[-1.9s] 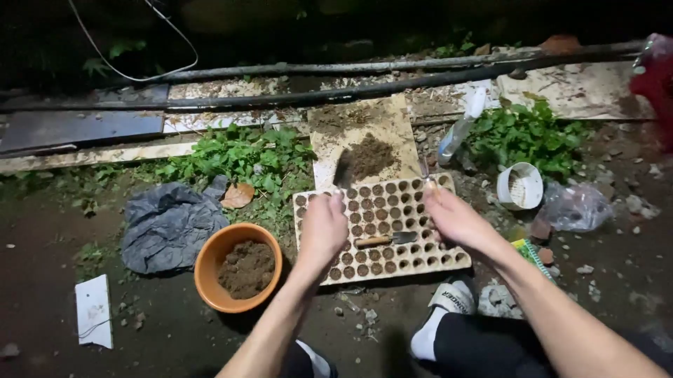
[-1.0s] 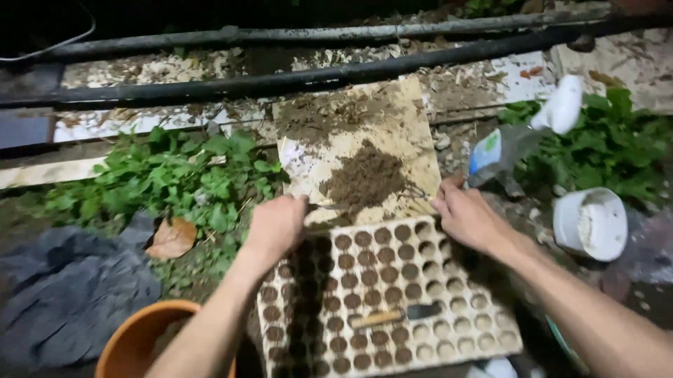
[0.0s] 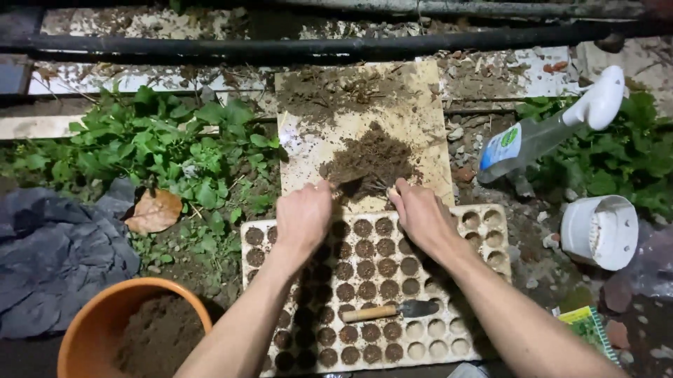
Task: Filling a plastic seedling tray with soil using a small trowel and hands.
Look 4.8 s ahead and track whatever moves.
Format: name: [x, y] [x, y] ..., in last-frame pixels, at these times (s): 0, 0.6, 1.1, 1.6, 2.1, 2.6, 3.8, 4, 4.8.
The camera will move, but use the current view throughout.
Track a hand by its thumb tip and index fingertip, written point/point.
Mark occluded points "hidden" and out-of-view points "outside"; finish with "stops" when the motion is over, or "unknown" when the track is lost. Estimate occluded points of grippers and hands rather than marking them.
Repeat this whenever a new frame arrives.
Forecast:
wide-bladed mini trowel: [342, 186] [332, 166] [331, 171] [334, 170] [329, 170] [343, 173] [356, 168] [364, 175] [383, 171]
mini hand rake with wooden handle: [387, 188] [406, 180] [408, 183] [386, 177] [396, 176] [384, 179] [390, 172] [405, 176] [432, 181]
left hand: [324, 196]/[323, 201] [321, 179]/[331, 201] [322, 185]/[313, 194] [328, 175]/[322, 185] [310, 198]/[314, 190] [325, 197]/[328, 190] [331, 193]/[340, 185] [336, 201]/[345, 194] [359, 187]/[366, 183]
right hand: [390, 210]/[394, 205] [406, 200]/[409, 198] [407, 197]/[410, 187] [388, 195]/[394, 191] [401, 194]/[403, 182] [389, 195]/[389, 188] [396, 190]/[395, 186] [411, 193]/[413, 183] [433, 198]/[435, 195]

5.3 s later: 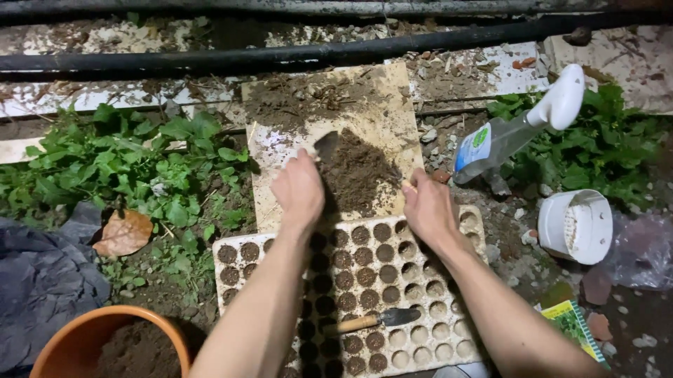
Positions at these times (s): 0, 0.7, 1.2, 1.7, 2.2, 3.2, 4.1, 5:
wide-bladed mini trowel: [323, 148] [339, 167] [342, 187] [308, 172] [325, 183] [322, 182] [414, 144] [343, 195]
mini hand rake with wooden handle: [401, 180] [385, 176] [378, 191] [391, 196] [361, 194] [368, 194] [657, 292] [416, 200]
left hand: [306, 166]/[310, 165] [317, 192]/[321, 182] [316, 213]/[322, 206] [293, 208]/[294, 196] [304, 214]/[312, 207] [298, 210]/[307, 200] [444, 160]/[362, 149] [318, 206]/[325, 198]
right hand: [400, 199]/[403, 198] [387, 193]/[384, 187] [384, 208]/[382, 190] [399, 214]/[394, 202] [373, 214]/[368, 204] [376, 210]/[373, 200] [658, 353]/[639, 326] [416, 220]/[422, 218]

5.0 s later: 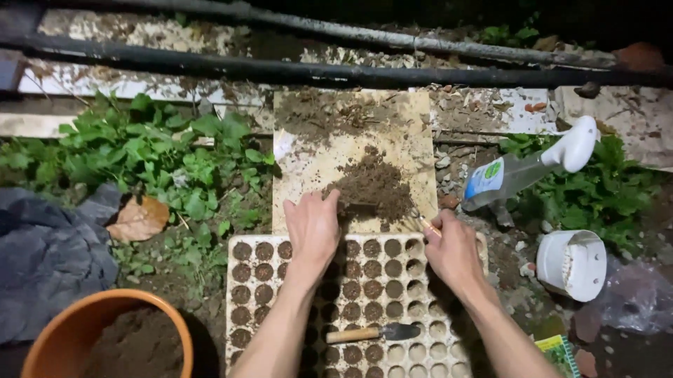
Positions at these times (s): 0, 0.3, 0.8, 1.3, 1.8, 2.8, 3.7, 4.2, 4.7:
wide-bladed mini trowel: [353, 208] [365, 209] [322, 195] [336, 190] [334, 194] [309, 203] [331, 209] stops
mini hand rake with wooden handle: [423, 220] [423, 219] [403, 212] [378, 203] [376, 203] [378, 211] [369, 212] [360, 204] [360, 199]
left hand: [328, 215]/[335, 208] [347, 212]/[355, 207] [302, 205]/[303, 208] [319, 216]/[326, 209] [319, 219]/[322, 216] [288, 208]/[293, 228] [318, 227]/[320, 224] stops
right hand: [421, 239]/[426, 239] [428, 242]/[430, 240] [407, 228]/[407, 227] [384, 224]/[385, 225] [380, 223]/[379, 224] [385, 230]/[383, 232] [373, 233]/[371, 235] [366, 224]/[366, 225] [370, 217]/[365, 218]

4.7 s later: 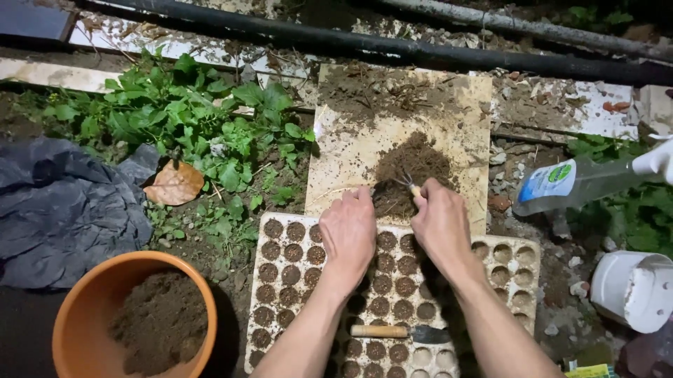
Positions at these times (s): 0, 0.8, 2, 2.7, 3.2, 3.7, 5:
wide-bladed mini trowel: [375, 190] [372, 183] [373, 195] [383, 197] [388, 165] [392, 178] [392, 181]
mini hand rake with wooden handle: [411, 186] [423, 195] [440, 202] [470, 215] [438, 195] [424, 193] [444, 199]
left hand: [357, 212]/[362, 204] [356, 193]/[357, 194] [359, 195]/[362, 204] [363, 206]/[366, 204] [372, 187]/[373, 185] [374, 204]/[377, 192] [374, 190]/[377, 196]
right hand: [420, 207]/[414, 207] [430, 220]/[425, 220] [440, 221]/[435, 224] [475, 234]/[478, 232] [442, 219]/[441, 216] [424, 218]/[425, 220] [455, 223]/[450, 228]

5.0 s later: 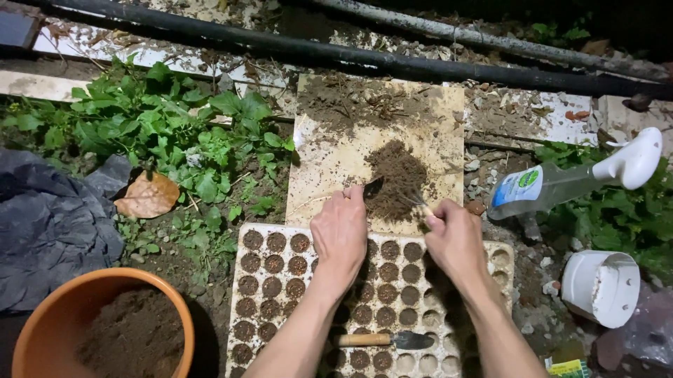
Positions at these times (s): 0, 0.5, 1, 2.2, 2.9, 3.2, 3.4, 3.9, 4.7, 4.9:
wide-bladed mini trowel: [370, 189] [371, 201] [365, 193] [360, 185] [369, 180] [370, 180] [369, 183] [359, 207] hidden hidden
mini hand rake with wooden handle: [421, 206] [423, 215] [424, 214] [418, 209] [402, 205] [406, 195] [415, 199] [458, 220] hidden outside
left hand: [352, 199]/[355, 204] [346, 218]/[352, 216] [348, 200]/[350, 218] [355, 193]/[352, 197] [351, 204]/[353, 193] [352, 207]/[354, 194] [350, 206]/[352, 195] [345, 241]/[349, 226] unknown
right hand: [432, 229]/[428, 233] [429, 238]/[425, 243] [426, 234]/[425, 240] [425, 227]/[426, 231] [404, 226]/[404, 230] [408, 218]/[409, 220] [418, 221]/[420, 226] [468, 241]/[469, 241] unknown

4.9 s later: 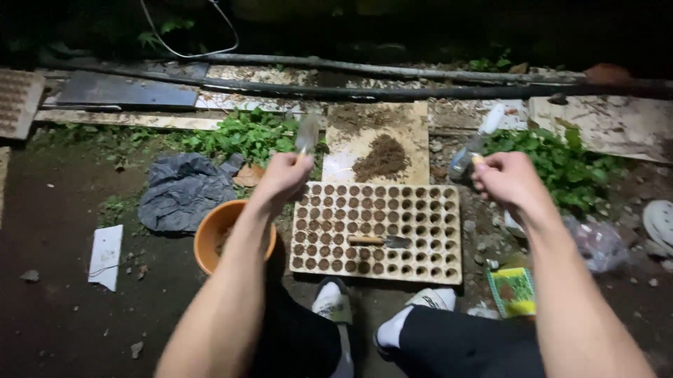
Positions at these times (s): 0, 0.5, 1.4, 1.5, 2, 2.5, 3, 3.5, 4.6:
wide-bladed mini trowel: [306, 139] [287, 209] [299, 211] [301, 209] [306, 213] [307, 212] [255, 209] [150, 250] [195, 324]
mini hand rake with wooden handle: [473, 158] [453, 181] [453, 228] [449, 227] [455, 235] [460, 240] [417, 216] [306, 209] [309, 206]
white seedling tray: [376, 232] [376, 232] [380, 233] [379, 234] [385, 239] [388, 242] [345, 227] [249, 236] [241, 233]
narrow mini trowel with wooden handle: [380, 240] [380, 240] [382, 242] [382, 243] [388, 247] [393, 250] [352, 233] [254, 239] [245, 238]
left hand: [311, 164]/[310, 177] [298, 216]/[296, 231] [307, 217]/[305, 230] [308, 217]/[308, 229] [317, 218]/[317, 232] [315, 219]/[310, 229] [264, 216]/[262, 227] [157, 248]/[163, 259] [179, 308]/[190, 308]
right hand: [476, 171]/[472, 176] [455, 194]/[456, 202] [460, 247]/[455, 246] [456, 240]/[453, 238] [461, 248]/[459, 248] [467, 253]/[465, 253] [424, 225]/[425, 224] [312, 218]/[314, 216] [304, 218]/[310, 219]

